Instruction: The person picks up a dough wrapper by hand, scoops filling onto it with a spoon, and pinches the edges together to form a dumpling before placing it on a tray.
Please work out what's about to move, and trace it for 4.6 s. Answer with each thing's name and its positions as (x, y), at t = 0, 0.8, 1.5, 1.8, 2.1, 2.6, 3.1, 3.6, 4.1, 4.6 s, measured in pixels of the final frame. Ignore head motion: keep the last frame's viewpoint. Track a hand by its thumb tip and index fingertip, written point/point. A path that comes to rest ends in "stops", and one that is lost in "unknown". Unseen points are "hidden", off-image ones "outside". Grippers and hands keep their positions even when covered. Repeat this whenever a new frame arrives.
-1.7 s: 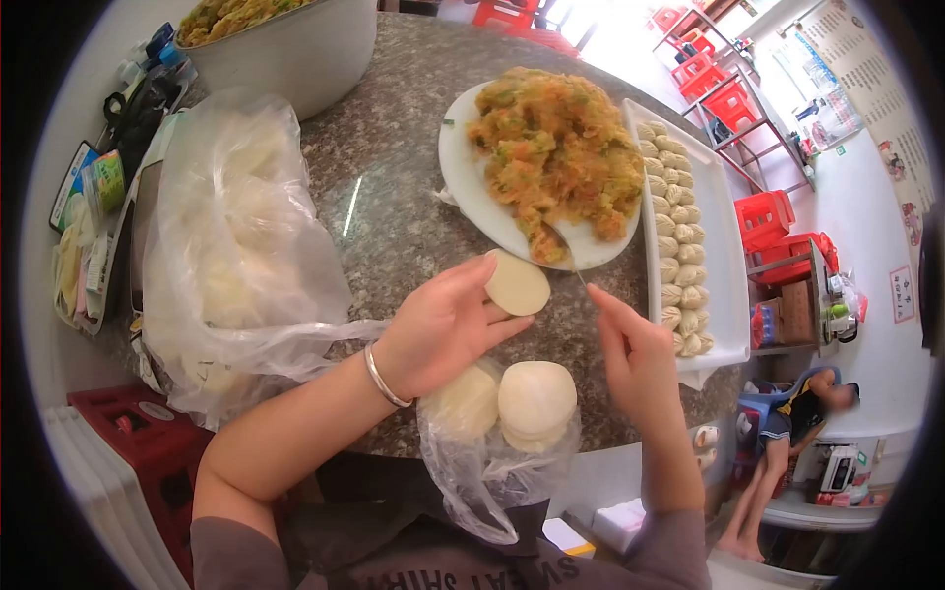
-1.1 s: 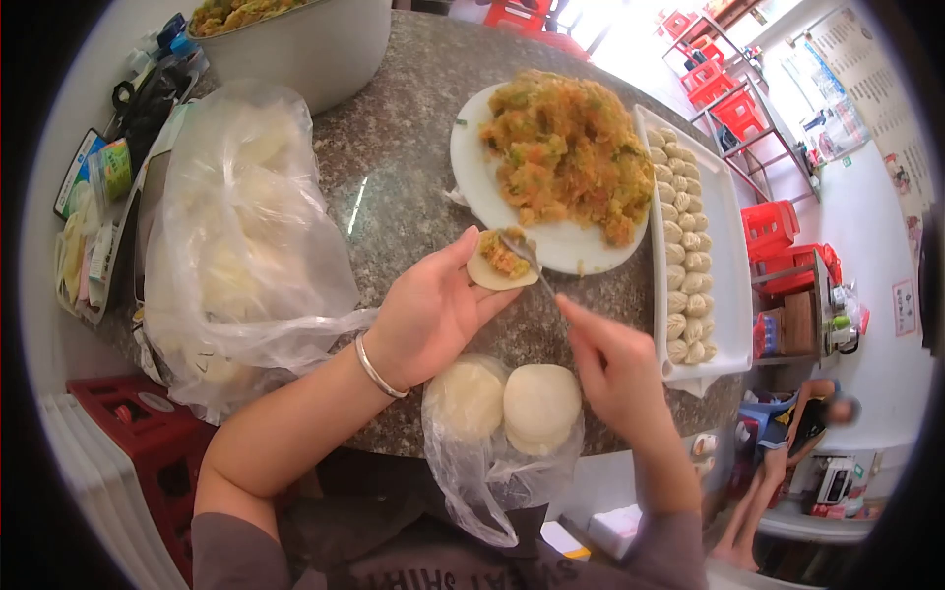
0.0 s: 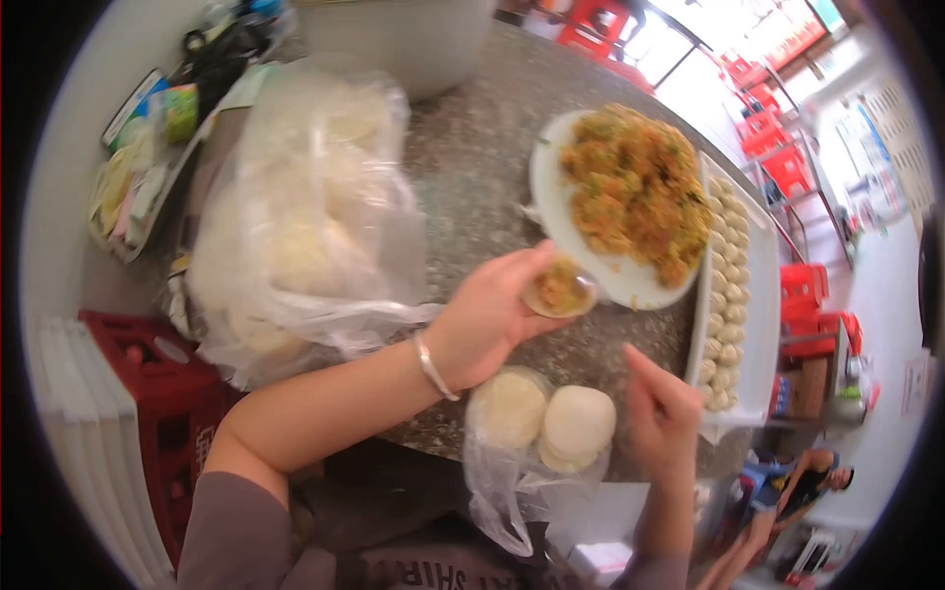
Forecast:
metal spoon: (605, 322) (604, 307) (617, 292) (623, 286) (628, 281) stops
round dough wrapper: (560, 289) (557, 286) (592, 279) (598, 273) (605, 294) (612, 302) (607, 303) (619, 315) (610, 310) (595, 317)
left hand: (546, 244)/(576, 257) (554, 235)/(577, 236) (598, 306)/(595, 259) (591, 298)/(581, 254) (591, 317)/(599, 278) (592, 319)/(591, 298) (585, 312)/(564, 293) (599, 339)/(591, 327) (590, 316)/(573, 307) (578, 316)/(583, 300)
right hand: (636, 382)/(633, 343) (634, 376)/(627, 338) (627, 307)/(623, 294) (630, 288)/(626, 271) (632, 295)/(632, 282) (637, 304)/(636, 302) (636, 295)/(635, 297) (644, 302)/(642, 305) (629, 306)/(630, 310) (618, 308)/(624, 306)

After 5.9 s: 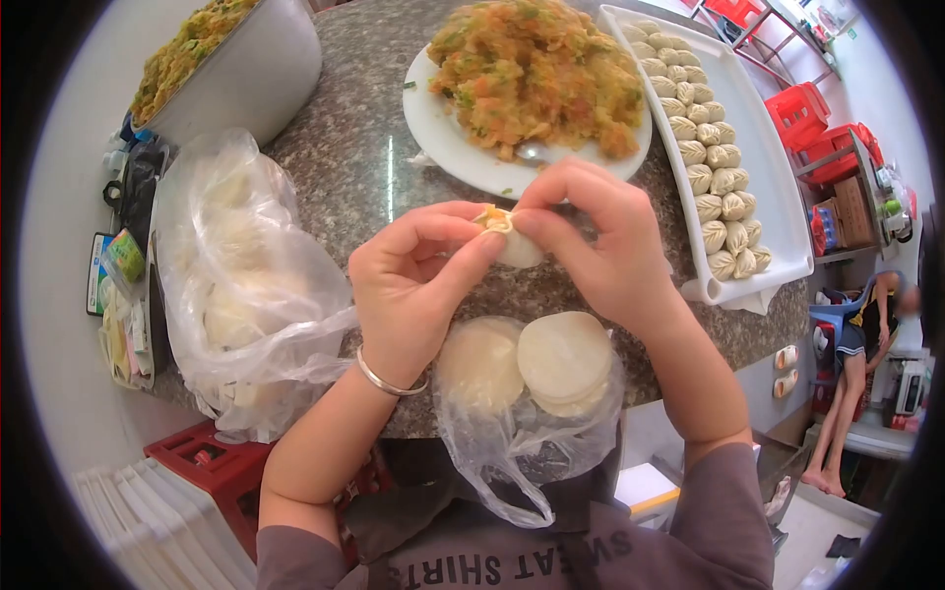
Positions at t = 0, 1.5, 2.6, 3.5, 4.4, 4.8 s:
round dough wrapper: (509, 237) (499, 242) (412, 292) (415, 293) (459, 244) (491, 244)
left hand: (491, 247)/(486, 230) (490, 247)/(482, 225) (475, 245)/(474, 232) (492, 234)/(500, 224) (470, 214)/(513, 203) (469, 216)/(491, 197)
right hand: (526, 223)/(529, 215) (516, 222)/(524, 217) (515, 216)/(529, 222) (535, 200)/(537, 209) (546, 190)/(536, 179) (514, 274)/(498, 158)

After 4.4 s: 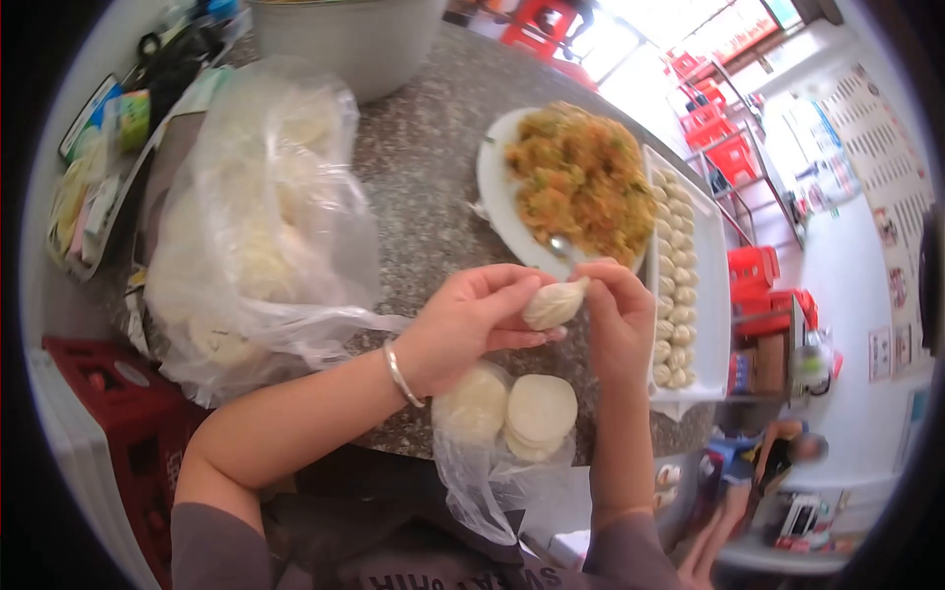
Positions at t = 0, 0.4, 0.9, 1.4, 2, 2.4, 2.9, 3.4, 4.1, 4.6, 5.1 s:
metal spoon: (573, 261) (573, 261) (573, 261) (573, 261) (573, 261) (573, 261) (573, 261) (585, 286) (595, 279) (586, 289) (572, 302)
round dough wrapper: (554, 304) (557, 311) (723, 245) (720, 190) (693, 196) stops
round dough wrapper: (542, 407) (542, 407) (542, 407) (542, 407) (542, 414) (548, 398) (538, 351) (533, 322) (514, 308) (523, 295) (521, 277)
left hand: (533, 280)/(554, 282) (536, 282)/(538, 271) (551, 397)/(535, 379) (556, 405)/(542, 383) (554, 403)/(545, 388) (559, 383)/(545, 375) (543, 333)/(543, 328) (527, 294)/(542, 293) (513, 286)/(532, 288) (513, 264)/(542, 273) (497, 242)/(536, 254)
right hand: (583, 283)/(579, 272) (552, 336)/(579, 251) (711, 245)/(717, 231) (726, 179)/(723, 182) (694, 180)/(693, 190) (690, 185)/(690, 194) (687, 191)/(698, 184) (588, 344)/(601, 304) (608, 317)/(605, 297) (606, 328)/(602, 308) (599, 351)/(593, 326)

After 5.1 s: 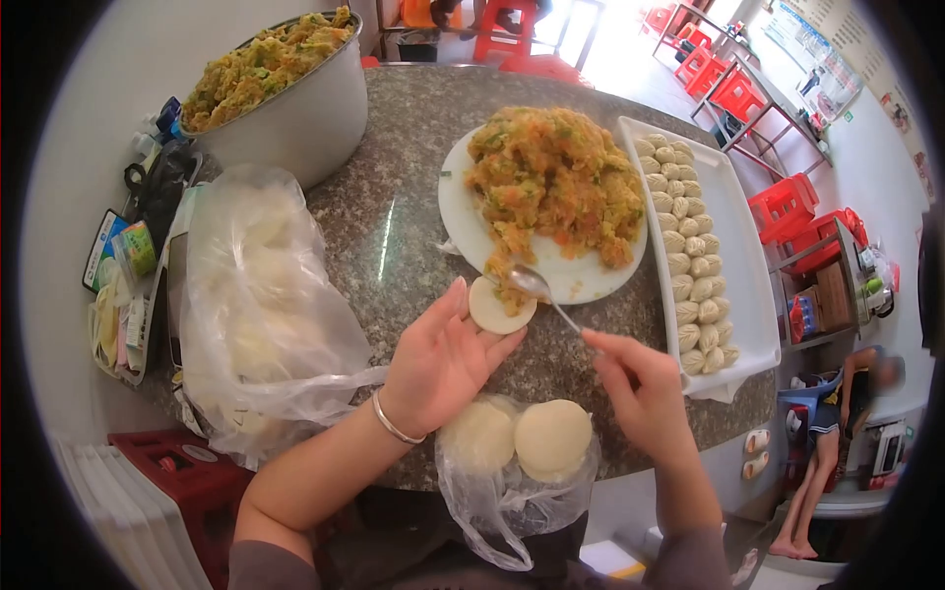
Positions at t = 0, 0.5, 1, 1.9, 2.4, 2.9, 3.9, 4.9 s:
metal spoon: (563, 314) (579, 317) (548, 330) (562, 314) (620, 350) (554, 351) (599, 293) (560, 276)
round dough wrapper: (502, 302) (501, 308) (498, 309) (490, 309) (493, 325) (501, 329) (492, 325) (478, 294)
left hand: (456, 280)/(507, 277) (465, 288)/(506, 278) (457, 285)/(506, 277) (455, 280)/(501, 277) (494, 312)/(500, 293) (478, 297)/(516, 299) (492, 312)/(512, 286) (477, 321)/(466, 264)
right hand: (598, 360)/(587, 335) (607, 366)/(600, 339) (585, 377)/(574, 351) (604, 370)/(593, 343) (663, 392)/(647, 367) (601, 407)/(586, 371) (629, 345)/(622, 311) (522, 304)/(519, 285)

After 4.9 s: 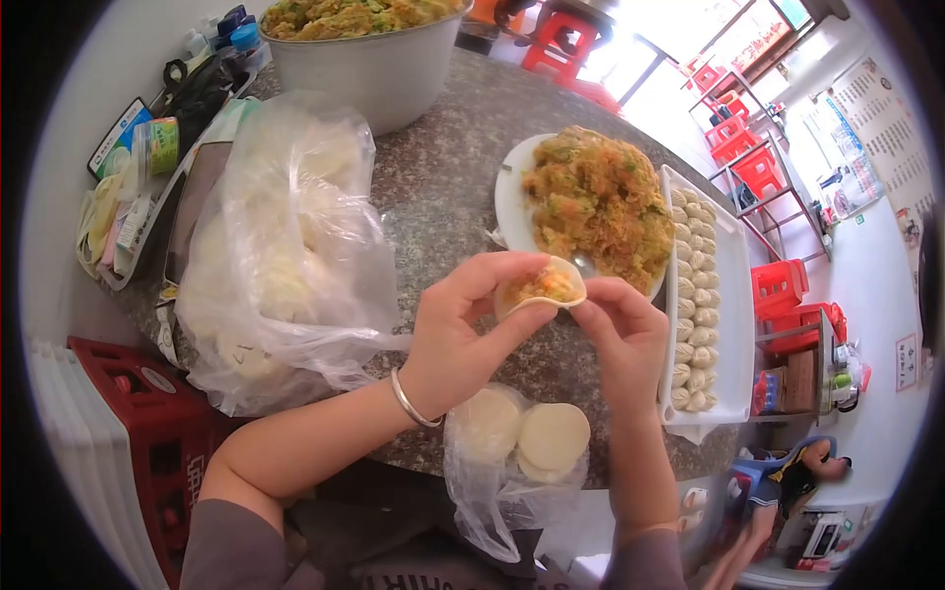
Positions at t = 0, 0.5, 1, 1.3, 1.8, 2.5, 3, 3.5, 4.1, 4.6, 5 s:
round dough wrapper: (542, 286) (567, 313) (567, 316) (569, 314) (576, 317) (577, 327) (554, 323) (551, 326) (556, 330) (564, 336) (561, 339)
left hand: (537, 310)/(540, 256) (548, 332)/(562, 309) (552, 339)/(558, 318) (552, 335)/(550, 312) (557, 338)/(556, 319) (557, 344)/(548, 335) (546, 333)/(547, 304) (543, 332)/(542, 316) (546, 330)/(545, 317) (550, 339)/(553, 326) (550, 341)/(560, 313)
right hand: (573, 306)/(573, 288) (587, 307)/(585, 306) (597, 307)/(595, 312) (595, 308)/(588, 315) (604, 307)/(597, 316) (601, 317)/(604, 325) (581, 320)/(585, 317) (573, 323)/(578, 323) (570, 326)/(578, 323) (576, 327)/(587, 326) (575, 320)/(580, 319)

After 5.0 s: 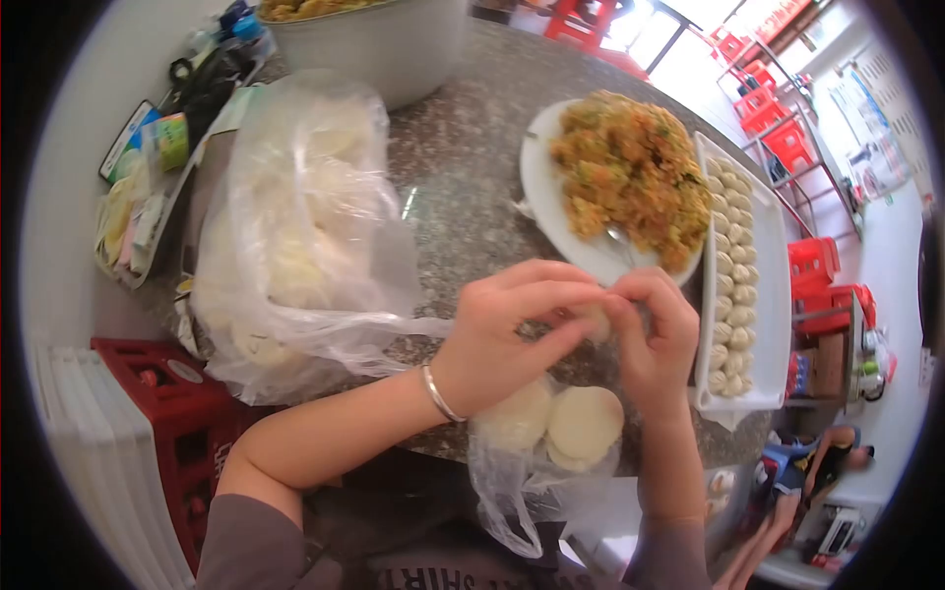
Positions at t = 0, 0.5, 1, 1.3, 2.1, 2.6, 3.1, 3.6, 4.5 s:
round dough wrapper: (594, 319) (589, 320) (593, 323) (598, 316) (590, 309) (592, 298) (599, 304) (595, 322) (769, 380)
left hand: (582, 322)/(592, 291) (579, 322)/(590, 289) (578, 318)/(590, 299) (574, 311)/(570, 301) (580, 298)/(582, 289) (579, 294)/(578, 287) (573, 281)/(602, 280) (575, 294)/(599, 286) (588, 410)/(591, 392)
right hand: (608, 297)/(614, 297) (603, 300)/(609, 301) (608, 301)/(616, 298) (598, 301)/(605, 301) (623, 286)/(620, 294) (611, 289)/(607, 289) (627, 279)/(617, 267) (594, 330)/(609, 277) (778, 370)/(775, 362)

